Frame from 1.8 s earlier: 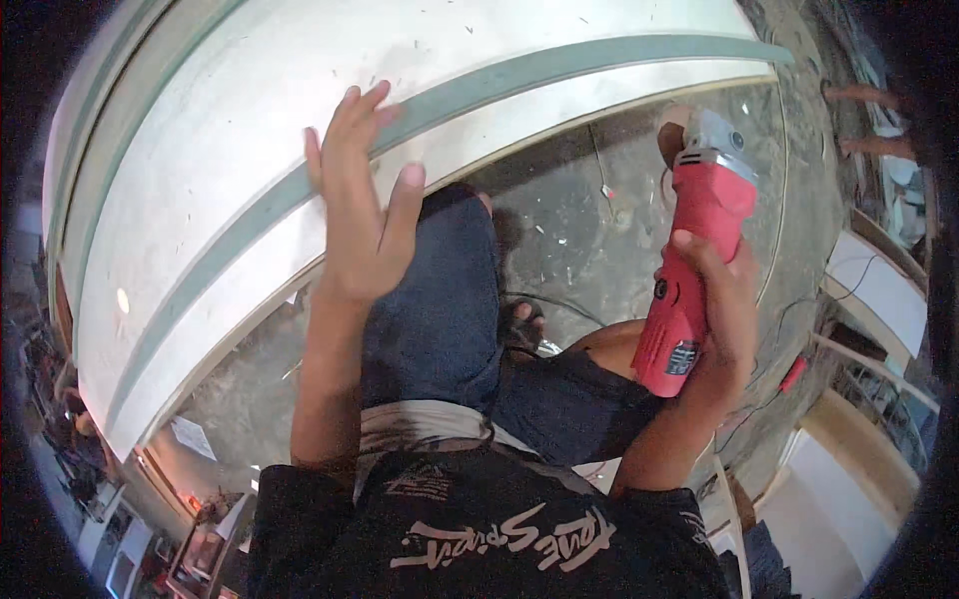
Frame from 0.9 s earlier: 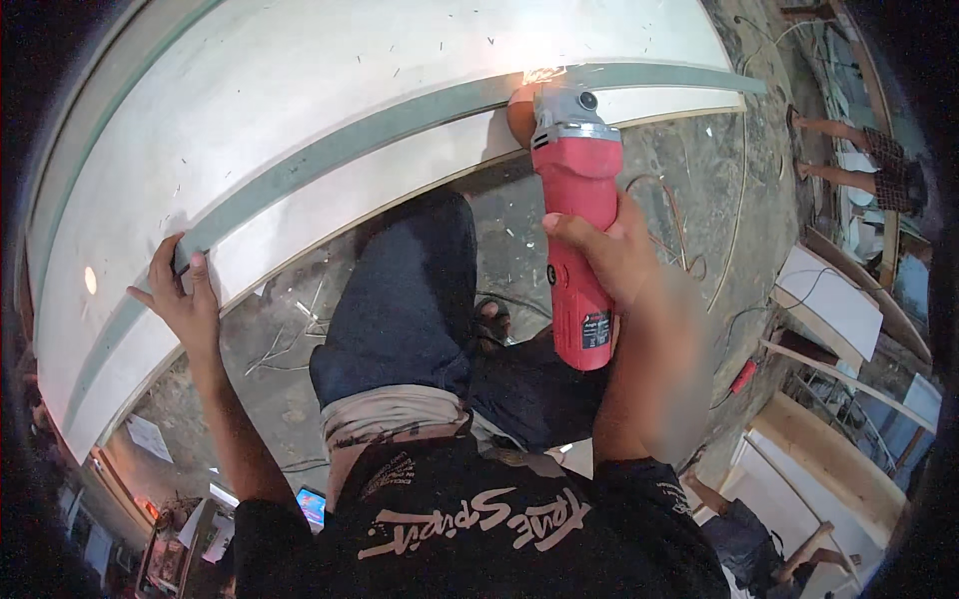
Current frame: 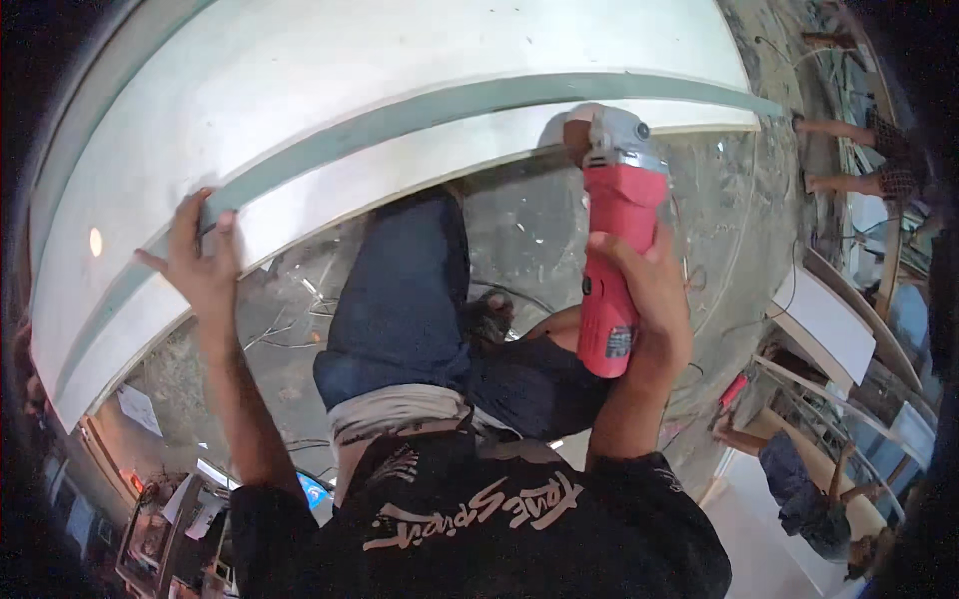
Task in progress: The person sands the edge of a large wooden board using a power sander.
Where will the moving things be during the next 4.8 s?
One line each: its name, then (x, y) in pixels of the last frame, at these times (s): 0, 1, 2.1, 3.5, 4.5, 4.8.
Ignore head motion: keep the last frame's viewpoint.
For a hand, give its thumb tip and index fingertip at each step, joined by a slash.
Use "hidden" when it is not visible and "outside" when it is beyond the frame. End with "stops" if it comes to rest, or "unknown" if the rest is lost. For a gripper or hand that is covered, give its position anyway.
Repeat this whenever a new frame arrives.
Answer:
red angle grinder: (619, 232) (480, 249) (377, 316) (328, 311) (285, 343) (280, 344)
long green wooden strip: (360, 132) (333, 154) (238, 212) (217, 228) (200, 240) (196, 240)
left hand: (231, 207)/(210, 187) (134, 265)/(132, 258) (162, 281)/(146, 258) (140, 282)/(143, 266) (138, 303)/(124, 290) (141, 303)/(125, 289)
right hand: (596, 230)/(609, 216) (445, 258)/(469, 223) (349, 333)/(377, 299) (301, 319)/(326, 293) (271, 363)/(287, 320) (263, 362)/(279, 320)

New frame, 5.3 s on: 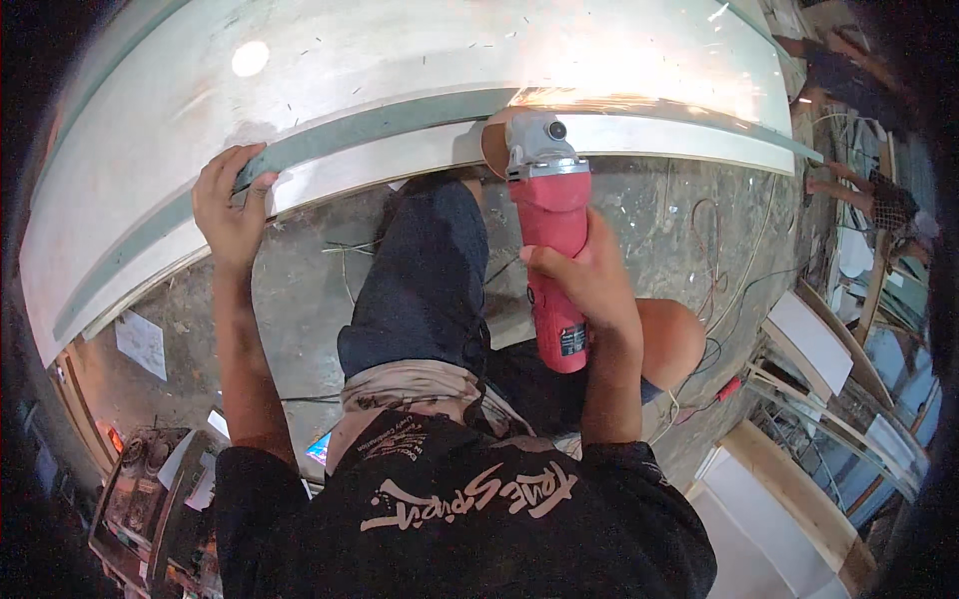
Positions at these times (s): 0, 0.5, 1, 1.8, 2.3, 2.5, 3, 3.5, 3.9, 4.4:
red angle grinder: (551, 231) (555, 221) (595, 238) (620, 225) (619, 224) (621, 231) (624, 220) (522, 227) (490, 231) (482, 229)
long green wooden strip: (402, 117) (401, 117) (462, 102) (458, 127) (449, 126) (454, 125) (444, 128) (391, 129) (379, 130) (383, 127)
left hand: (276, 166)/(258, 142) (274, 166)/(256, 143) (222, 186)/(212, 165) (147, 215)/(162, 199) (153, 214)/(165, 195) (152, 217)/(165, 197) (153, 220)/(165, 201) (167, 201)/(177, 186) stops
right hand: (525, 248)/(541, 207) (530, 231)/(549, 201) (571, 251)/(589, 223) (595, 234)/(611, 214) (598, 232)/(612, 212) (597, 242)/(612, 218) (606, 229)/(616, 216) (494, 266)/(518, 215) (462, 271)/(485, 213) (452, 265)/(474, 206)

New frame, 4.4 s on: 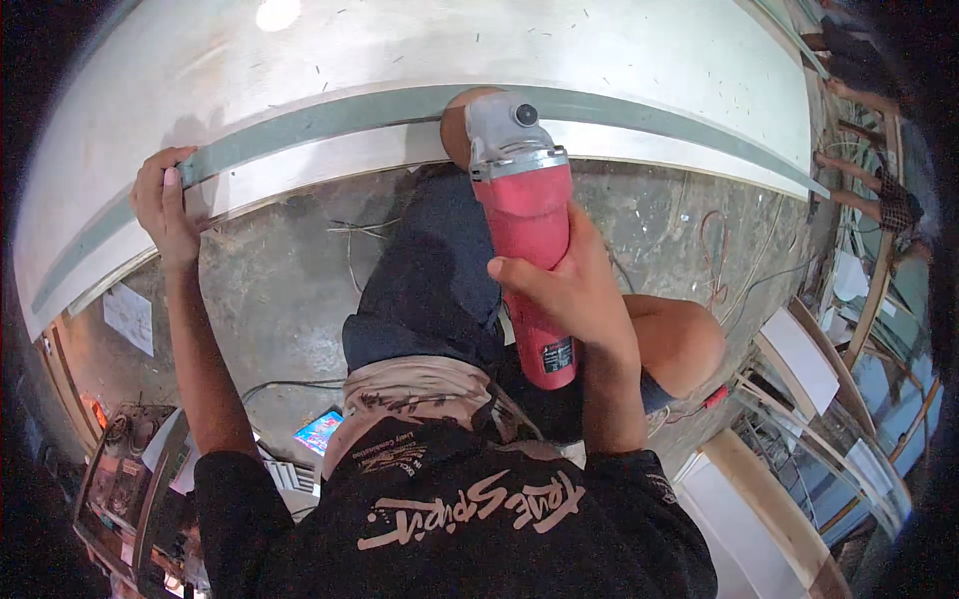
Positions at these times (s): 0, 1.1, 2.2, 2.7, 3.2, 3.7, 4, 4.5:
red angle grinder: (527, 228) (735, 266) (741, 268) (671, 262) (532, 258) (533, 248) (521, 244) (430, 252)
long green wooden strip: (420, 103) (663, 121) (553, 97) (462, 76) (446, 91) (454, 90) (447, 92) (378, 100)
left hand: (171, 163)/(184, 148) (556, 113)/(541, 74) (691, 158)/(669, 94) (153, 170)/(134, 151) (175, 162)/(171, 141) stops
right hand: (495, 263)/(519, 201) (728, 266)/(727, 251) (743, 254)/(736, 249) (655, 268)/(664, 239) (504, 266)/(527, 227) (503, 249)/(525, 220) (492, 248)/(513, 220) (399, 277)/(422, 218)

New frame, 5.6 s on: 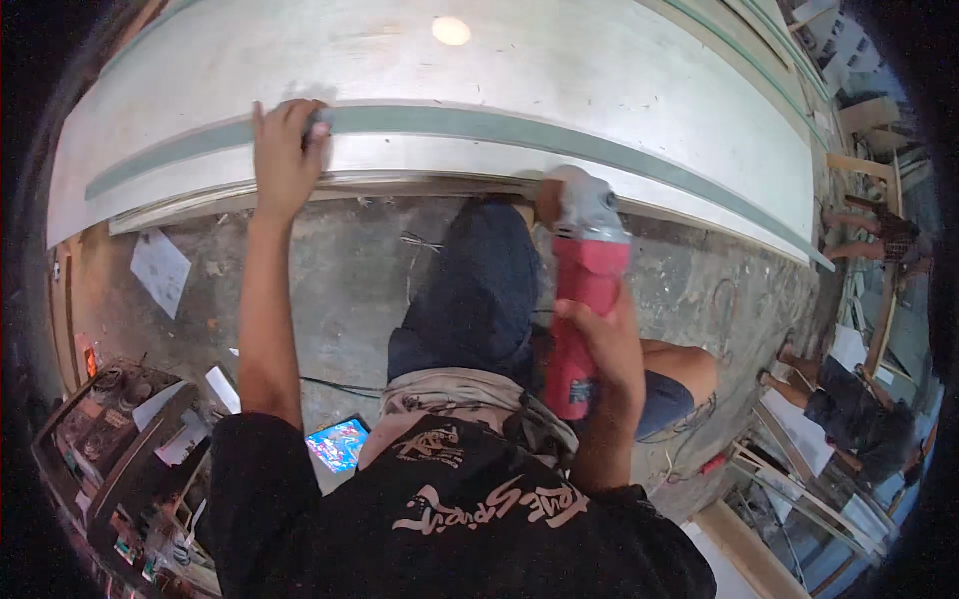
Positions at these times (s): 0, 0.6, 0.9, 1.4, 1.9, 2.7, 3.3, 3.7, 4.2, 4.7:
red angle grinder: (586, 285) (638, 305) (631, 290) (622, 260) (621, 254) (621, 249) (616, 252) (627, 254) (679, 259) (656, 261)
long green wooden strip: (517, 130) (491, 131) (504, 123) (523, 129) (526, 133) (527, 131) (521, 131) (531, 135) (538, 134) (524, 119)
left hand: (324, 114)/(319, 96) (254, 115)/(248, 103) (247, 114)/(244, 112) (234, 117)/(232, 120) stops
right hand: (558, 295)/(575, 265) (626, 305)/(642, 285) (613, 308)/(631, 282) (603, 266)/(614, 240) (600, 261)/(613, 236) (598, 254)/(610, 230) (595, 260)/(609, 234) (607, 255)/(620, 237) (668, 253)/(667, 249) (646, 256)/(644, 252)

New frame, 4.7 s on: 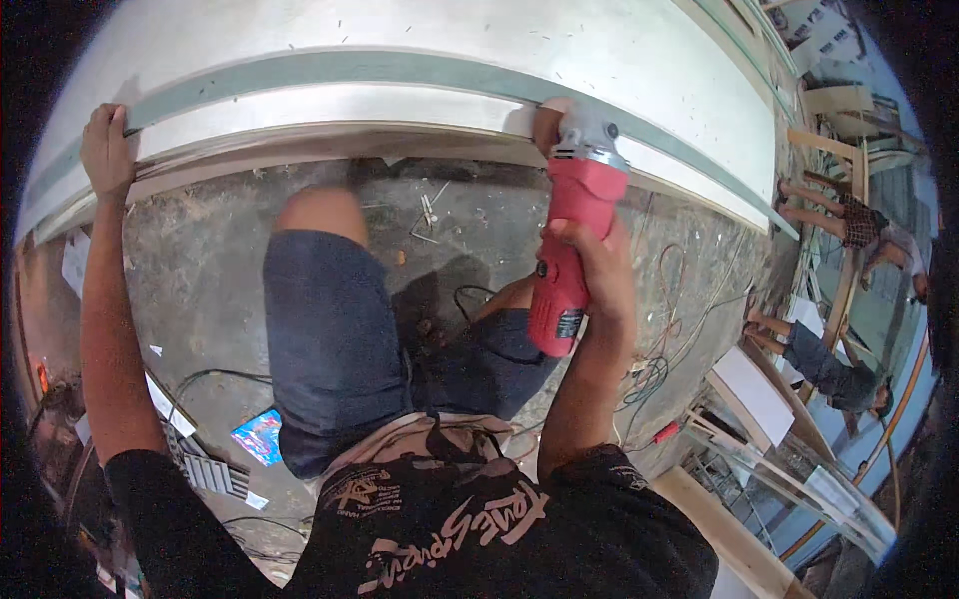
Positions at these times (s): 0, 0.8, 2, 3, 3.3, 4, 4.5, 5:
red angle grinder: (578, 222) (524, 210) (364, 191) (265, 225) (255, 220) (258, 220) (279, 220) (255, 220)
long green wooden strip: (435, 70) (431, 70) (468, 73) (343, 78) (329, 78) (335, 74) (350, 73) (331, 73)
left hand: (120, 112)/(119, 105) (128, 103)/(127, 105) (154, 89)/(151, 90) (141, 108)/(143, 106) (143, 105)/(146, 102) stops
right hand: (563, 216)/(565, 210) (511, 196)/(521, 191) (337, 169)/(366, 157) (235, 241)/(279, 192) (221, 235)/(263, 196) (224, 226)/(264, 186) (240, 219)/(280, 184) (217, 223)/(257, 184)

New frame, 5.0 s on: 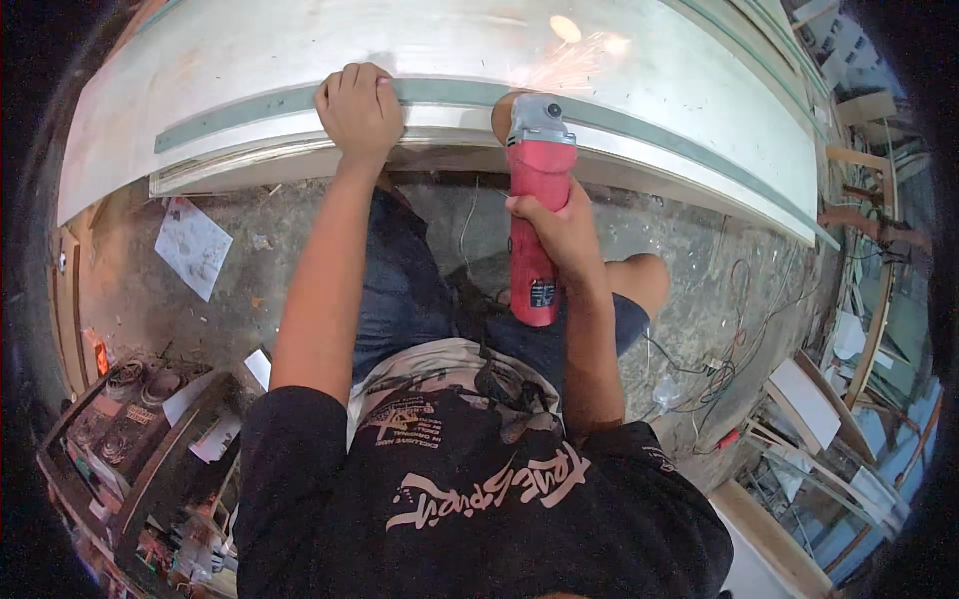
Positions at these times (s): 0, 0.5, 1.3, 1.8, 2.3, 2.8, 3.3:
red angle grinder: (538, 202) (544, 202) (548, 197) (564, 203) (568, 210) (598, 227) (395, 194)
long green wooden strip: (587, 112) (588, 113) (584, 112) (599, 119) (600, 118) (533, 103) (527, 103)
left hand: (385, 75)/(383, 73) (384, 77)/(384, 77) (380, 82)/(383, 79) (381, 82)/(384, 81) (379, 82)/(379, 79) (248, 115)/(233, 99) (208, 117)/(204, 103)
right hand: (510, 196)/(529, 176) (515, 200)/(534, 181) (521, 208)/(540, 188) (535, 209)/(556, 186) (545, 207)/(560, 192) (581, 215)/(599, 204) (370, 207)/(391, 165)

